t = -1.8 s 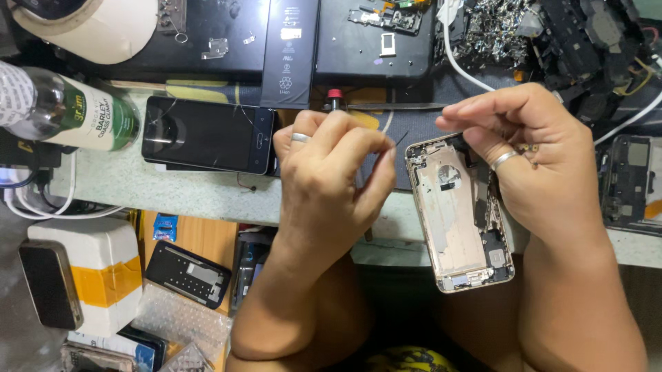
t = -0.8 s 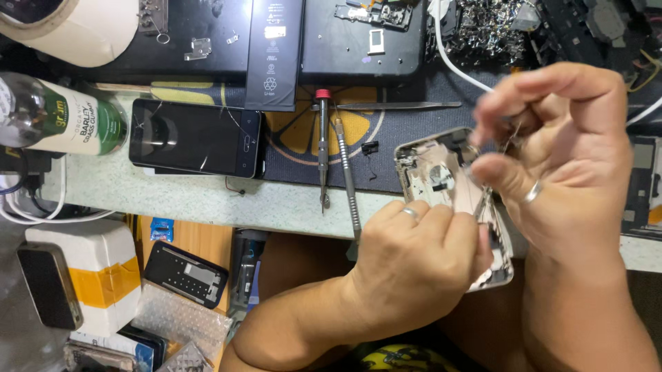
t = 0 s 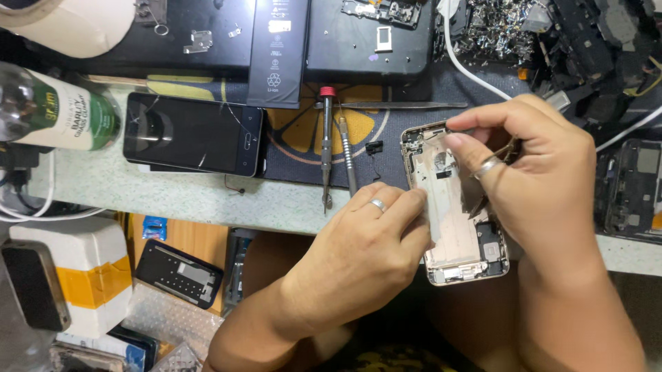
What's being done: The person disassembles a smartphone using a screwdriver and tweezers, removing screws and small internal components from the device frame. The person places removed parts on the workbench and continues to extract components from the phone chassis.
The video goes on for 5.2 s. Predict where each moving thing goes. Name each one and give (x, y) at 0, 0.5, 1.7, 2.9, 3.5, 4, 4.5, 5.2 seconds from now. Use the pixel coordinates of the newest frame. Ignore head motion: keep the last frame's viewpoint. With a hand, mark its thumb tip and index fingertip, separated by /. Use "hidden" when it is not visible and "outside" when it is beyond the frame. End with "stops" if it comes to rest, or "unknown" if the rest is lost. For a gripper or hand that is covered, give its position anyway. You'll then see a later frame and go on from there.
dark L-shaped logic board: (486, 181) (478, 175) (483, 175) (469, 166) (484, 177) (481, 178) (483, 180) (478, 187)
left hand: (413, 248)/(410, 239) (412, 254)/(413, 232) (411, 251)/(419, 222) (415, 257)/(418, 226) (411, 249)/(419, 220) (429, 170)/(434, 133) (375, 181)/(373, 178) (431, 161)/(429, 144)
right hand: (452, 145)/(458, 129) (443, 148)/(448, 133) (460, 151)/(464, 138) (438, 159)/(447, 144) (472, 143)/(463, 139) (451, 155)/(451, 149) (460, 148)/(453, 142) (459, 159)/(442, 147)

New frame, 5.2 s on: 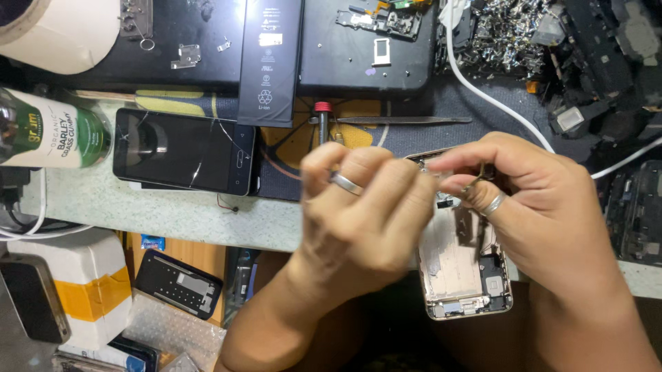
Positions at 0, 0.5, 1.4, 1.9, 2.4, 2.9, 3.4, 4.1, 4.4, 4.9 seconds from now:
left hand: (428, 190)/(427, 172) (372, 190)/(385, 175) (404, 207)/(424, 184) (403, 202)/(418, 164) (411, 196)/(415, 179) (394, 201)/(414, 167) (345, 183)/(351, 174) (447, 293)/(450, 263) (386, 220)/(389, 205) (366, 159)/(363, 157)
right hand: (460, 180)/(443, 166) (455, 168)/(452, 139) (457, 160)/(458, 132) (454, 160)/(452, 131) (453, 160)/(451, 134) (456, 159)/(451, 136) (457, 155)/(454, 137) (457, 158)/(453, 137) (455, 157)/(452, 136) (452, 161)/(450, 138)

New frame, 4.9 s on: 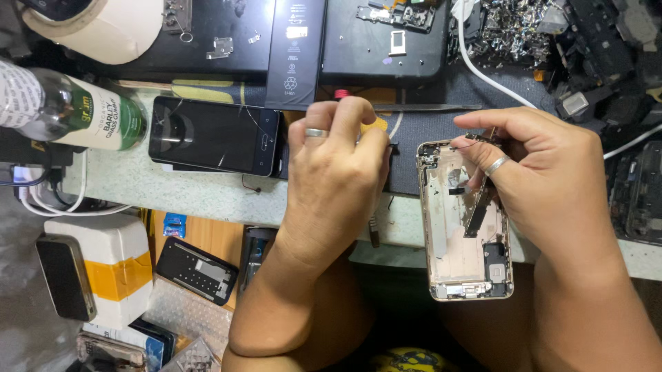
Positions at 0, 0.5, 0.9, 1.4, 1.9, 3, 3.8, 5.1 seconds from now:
gold smartphone chassis: (464, 220) (464, 220) (464, 220) (464, 220) (464, 220) (468, 204) (466, 198) (455, 191)
dark L-shaped logic board: (482, 191) (483, 188) (473, 185) (462, 177) (485, 143) (453, 171) (463, 174) (477, 166)
left hand: (382, 141)/(380, 139) (415, 150)/(422, 120) (447, 160)/(454, 146) (415, 161)/(414, 147) (452, 168)/(415, 87) (442, 194)/(443, 187) (455, 197)/(448, 188) (467, 176)/(469, 162)
right hand: (463, 146)/(460, 125) (460, 147)/(459, 123) (452, 171)/(448, 119) (477, 202)/(496, 126) (481, 169)/(516, 123) (491, 230)/(493, 188) (484, 248)/(481, 221) (470, 277)/(489, 220)

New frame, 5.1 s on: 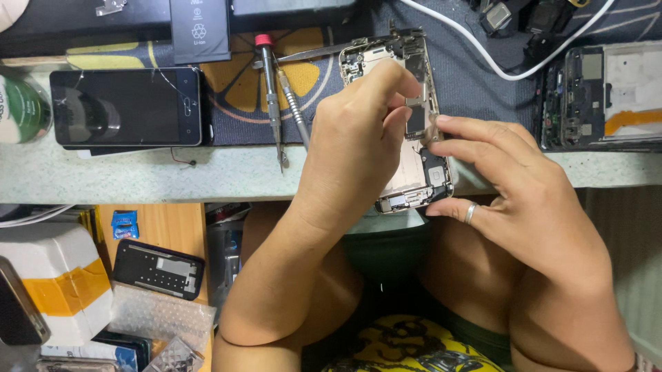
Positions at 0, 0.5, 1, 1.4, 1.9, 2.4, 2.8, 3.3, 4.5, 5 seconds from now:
gold smartphone chassis: (397, 122) (400, 119) (406, 114) (405, 106) (412, 106) (411, 109) (412, 111) (412, 116) (411, 121) (412, 121)
dark L-shaped logic board: (414, 91) (416, 86) (425, 83) (421, 87) (423, 82) (424, 86) (429, 91) stops
left hand: (407, 105)/(405, 87) (298, 120)/(286, 123) (355, 83)/(348, 53) (365, 54)/(363, 43) (360, 48)/(366, 21) (362, 54)/(367, 40) (370, 62)/(375, 54) (375, 69)/(383, 49) (382, 67)/(383, 58) (376, 68)/(383, 50)
right hand: (430, 211)/(437, 147) (432, 212)/(445, 155) (432, 182)/(449, 111) (437, 173)/(446, 122) (439, 177)/(448, 127) (439, 177)/(449, 129) (438, 171)/(449, 126) (434, 170)/(442, 130) (434, 166)/(438, 130) (433, 166)/(437, 130)

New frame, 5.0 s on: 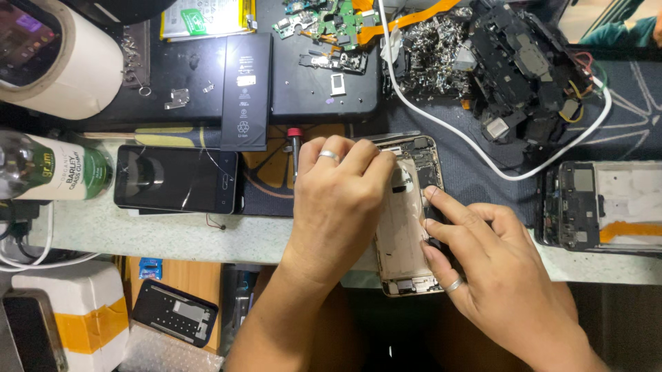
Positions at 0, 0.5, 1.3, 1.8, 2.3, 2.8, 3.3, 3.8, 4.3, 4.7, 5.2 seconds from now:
gold smartphone chassis: (409, 215) (406, 216) (411, 217) (410, 223) (411, 222) (414, 220) (410, 217) (411, 219) (394, 213) (388, 229) (401, 238)
dark L-shaped logic board: (427, 184) (424, 184) (428, 191) (437, 195) (442, 192) (434, 190) (428, 193) (428, 195) (420, 198) (420, 212) (445, 222)
silver craft knife: hidden hidden hidden hidden hidden hidden (321, 236) (321, 236) (303, 192) (302, 186) (288, 183)
left hand: (380, 174)/(385, 162) (358, 154)/(359, 139) (374, 170)/(381, 142) (375, 168)/(368, 144) (383, 179)/(367, 135) (383, 173)/(382, 138) (318, 159)/(313, 154) (334, 208)/(352, 194) (323, 219)/(312, 225) (317, 214)/(316, 214) (317, 214)/(309, 204)
right hand: (428, 253)/(430, 224) (424, 250)/(428, 223) (428, 253)/(446, 236) (428, 258)/(437, 206) (428, 256)/(437, 202) (430, 255)/(439, 202) (486, 255)/(453, 221) (467, 270)/(414, 238) (432, 264)/(397, 238) (407, 271)/(386, 252) (411, 287)/(392, 260)

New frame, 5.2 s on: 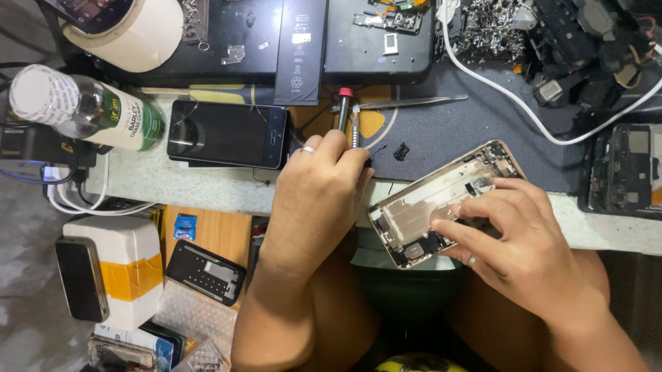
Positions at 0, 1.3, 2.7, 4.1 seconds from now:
gold smartphone chassis: (448, 205) (474, 195) (478, 188) (464, 181)
dark L-shaped logic board: (496, 191) (523, 189) (493, 208) (486, 203)
left hand: (370, 171)/(363, 160) (410, 142)/(415, 134) (470, 106)/(473, 100) (411, 111)/(421, 107)
right hand: (452, 255)/(438, 224) (455, 242)/(454, 211) (475, 228)/(477, 206) (475, 227)/(461, 210)

